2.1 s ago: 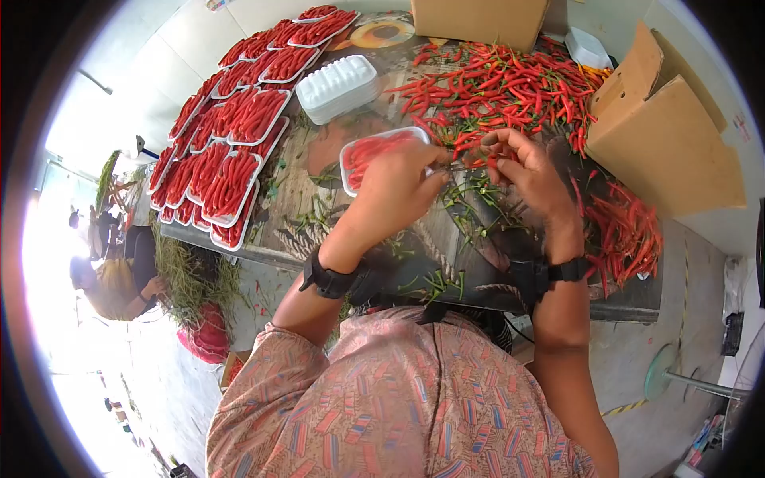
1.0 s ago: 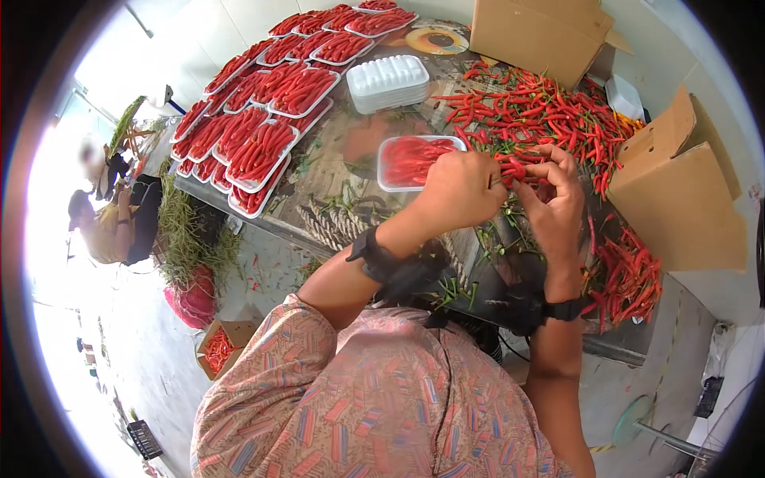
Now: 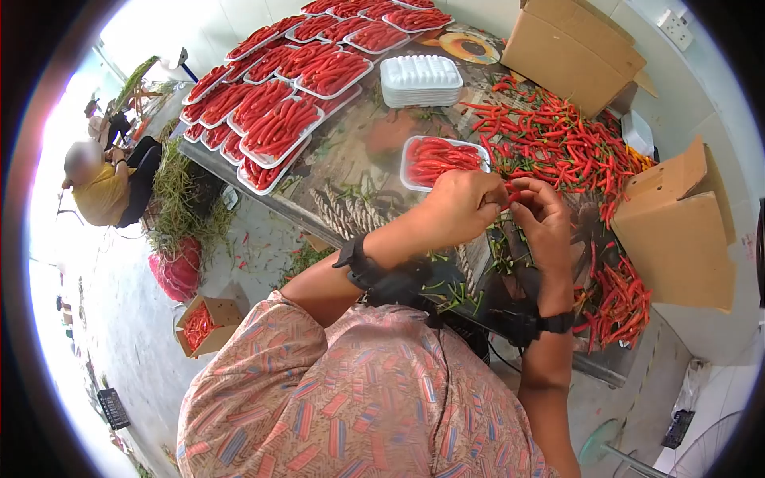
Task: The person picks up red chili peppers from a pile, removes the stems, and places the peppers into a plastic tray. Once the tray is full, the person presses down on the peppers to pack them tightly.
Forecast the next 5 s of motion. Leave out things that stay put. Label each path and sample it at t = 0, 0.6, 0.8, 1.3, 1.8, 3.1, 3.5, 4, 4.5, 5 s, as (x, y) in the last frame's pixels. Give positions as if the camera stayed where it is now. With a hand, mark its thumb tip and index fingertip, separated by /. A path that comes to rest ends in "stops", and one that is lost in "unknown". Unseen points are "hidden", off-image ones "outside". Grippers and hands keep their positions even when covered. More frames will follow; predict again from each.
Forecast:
red chili pepper: (513, 194) (487, 190) (482, 188) (475, 182) (474, 184) (476, 184) hidden hidden hidden hidden
left hand: (500, 210)/(498, 199) (445, 154)/(448, 148) (444, 158)/(444, 154) (458, 166)/(454, 162) (461, 176)/(465, 169) (468, 174)/(469, 171) (475, 187)/(480, 178) (474, 192)/(479, 184) (475, 183)/(481, 184) (476, 186)/(479, 180)
right hand: (511, 203)/(512, 184) (497, 194)/(499, 186) (491, 195)/(495, 185) (481, 195)/(488, 181) (490, 193)/(494, 180) (489, 190)/(492, 181) (493, 190)/(497, 182) (499, 191)/(497, 180) (489, 198)/(489, 176) (487, 198)/(486, 180)

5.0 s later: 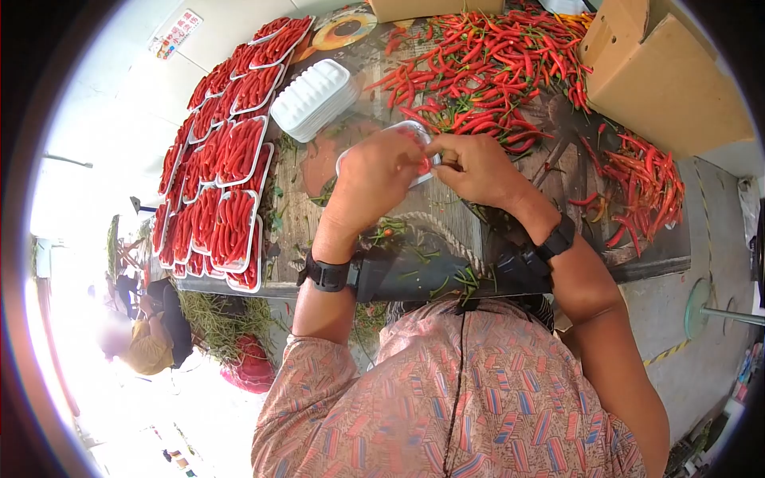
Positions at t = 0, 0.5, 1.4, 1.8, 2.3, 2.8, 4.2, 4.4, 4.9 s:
red chili pepper: hidden hidden (450, 131) (429, 157) (402, 240) (409, 226) (410, 215) (404, 220) (398, 216)
left hand: (417, 168)/(416, 160) (406, 165)/(411, 153) (402, 159)/(406, 150) (416, 167)/(409, 152) (390, 239)/(393, 242) (393, 238)/(385, 229) (394, 229)/(389, 221) (386, 232)/(389, 231) (385, 230)/(379, 216)
right hand: (439, 169)/(427, 152) (435, 168)/(429, 146) (452, 142)/(451, 130) (435, 164)/(432, 151) (409, 246)/(402, 237) (417, 229)/(416, 222) (422, 214)/(412, 207) (416, 222)/(410, 215) (421, 218)/(403, 209)

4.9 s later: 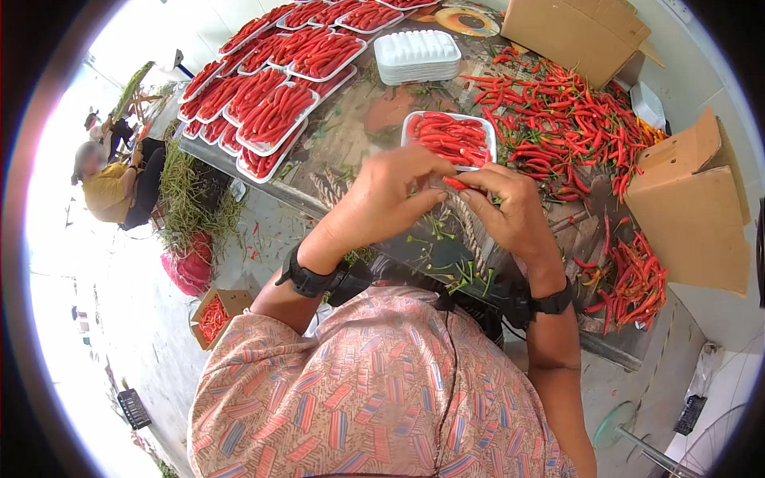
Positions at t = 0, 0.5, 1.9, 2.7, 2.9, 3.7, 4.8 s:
red chili pepper: hidden hidden (538, 170) (537, 166) (524, 160) (451, 186) (450, 150)
left hand: (440, 186)/(442, 173) (435, 188)/(439, 175) (427, 151)/(430, 146) (460, 156)/(461, 150) (505, 170)/(503, 156) (439, 185)/(443, 179) (440, 151)/(442, 143)
right hand: (468, 197)/(459, 181) (476, 186)/(472, 176) (552, 181)/(556, 171) (549, 172)/(553, 167) (540, 173)/(544, 168) (486, 211)/(483, 205) (464, 159)/(467, 150)

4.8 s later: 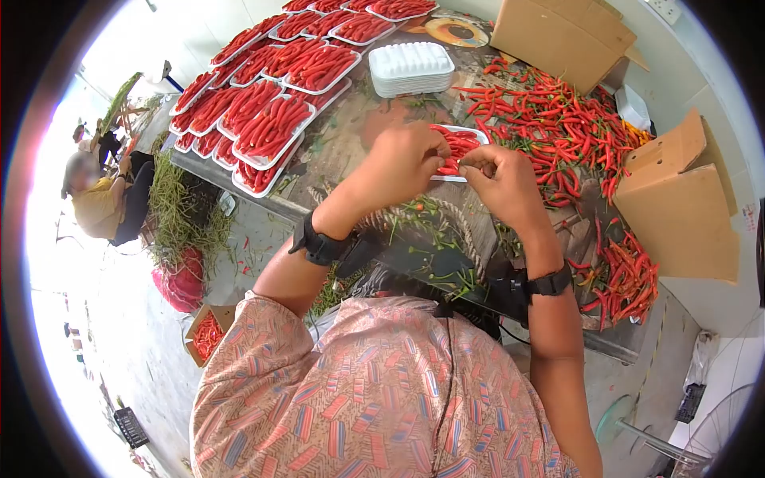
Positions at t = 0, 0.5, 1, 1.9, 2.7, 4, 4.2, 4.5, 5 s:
red chili pepper: hidden hidden hidden (530, 180) (546, 149) (469, 152) (460, 153) stops
left hand: (440, 163)/(442, 155) (449, 152)/(456, 141) (441, 150)/(443, 141) (442, 162)/(445, 159) (486, 173)/(483, 170) (431, 168)/(428, 162) (430, 155)/(431, 148) (431, 152)/(434, 152) (435, 159)/(438, 156)
right hand: (462, 170)/(465, 161) (467, 161)/(457, 161) (506, 148)/(499, 154) (538, 186)/(539, 173) (551, 151)/(542, 148) (490, 163)/(486, 155) (481, 156)/(476, 147) (470, 156)/(466, 149) (469, 156)/(469, 152)

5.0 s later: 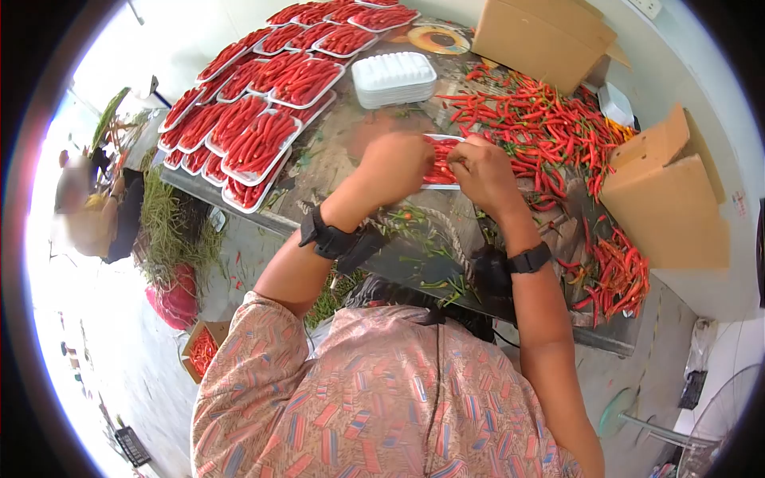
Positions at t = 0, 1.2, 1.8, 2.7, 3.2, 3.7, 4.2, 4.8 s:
red chili pepper: hidden (505, 166) (478, 167) (423, 131) (429, 143) hidden hidden hidden
red chili pepper: hidden hidden hidden hidden hidden hidden (537, 177) (498, 170)
left hand: (421, 168)/(423, 165) (502, 180)/(496, 168) (481, 165)/(477, 158) (411, 141)/(412, 130) (419, 165)/(418, 158) (424, 167)/(421, 161) (425, 167)/(422, 162) (483, 175)/(477, 167)
right hand: (454, 163)/(453, 159) (506, 184)/(503, 168) (488, 187)/(488, 180) (475, 214)/(468, 207) (475, 204)/(471, 198) (515, 173)/(514, 170) (543, 175)/(548, 169) (507, 179)/(509, 169)

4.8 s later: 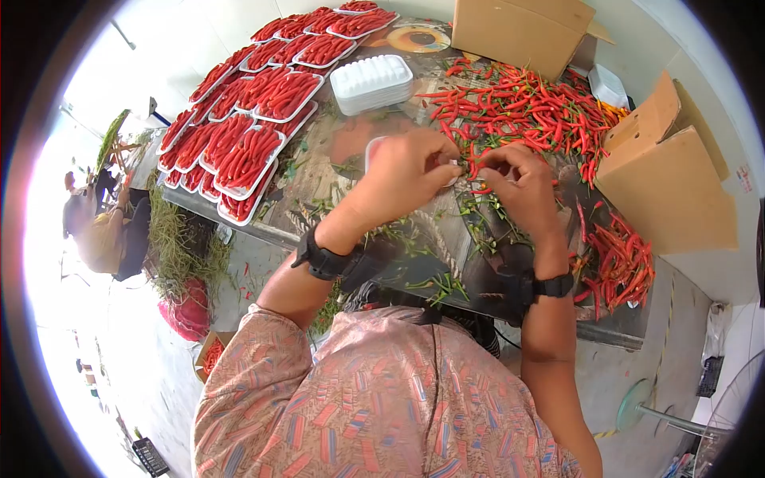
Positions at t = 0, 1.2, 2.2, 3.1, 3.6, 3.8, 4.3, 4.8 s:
red chili pepper: (475, 164) (463, 169) (426, 166) hidden hidden hidden hidden hidden
red chili pepper: hidden hidden hidden (495, 153) (499, 155) (507, 131) (469, 140) (492, 143)
left hand: (455, 170)/(449, 163) (444, 182)/(442, 179) (398, 166)/(402, 162) (410, 170)/(412, 165) (436, 190)/(434, 182) (465, 175)/(459, 167) (455, 173)/(453, 167) (460, 257)/(462, 247)
right hand: (484, 172)/(486, 161) (472, 176)/(468, 162) (442, 173)/(438, 163) (505, 157)/(499, 150) (512, 169)/(515, 158) (508, 155)/(505, 147) (468, 162)/(464, 151) (498, 147)/(486, 144)

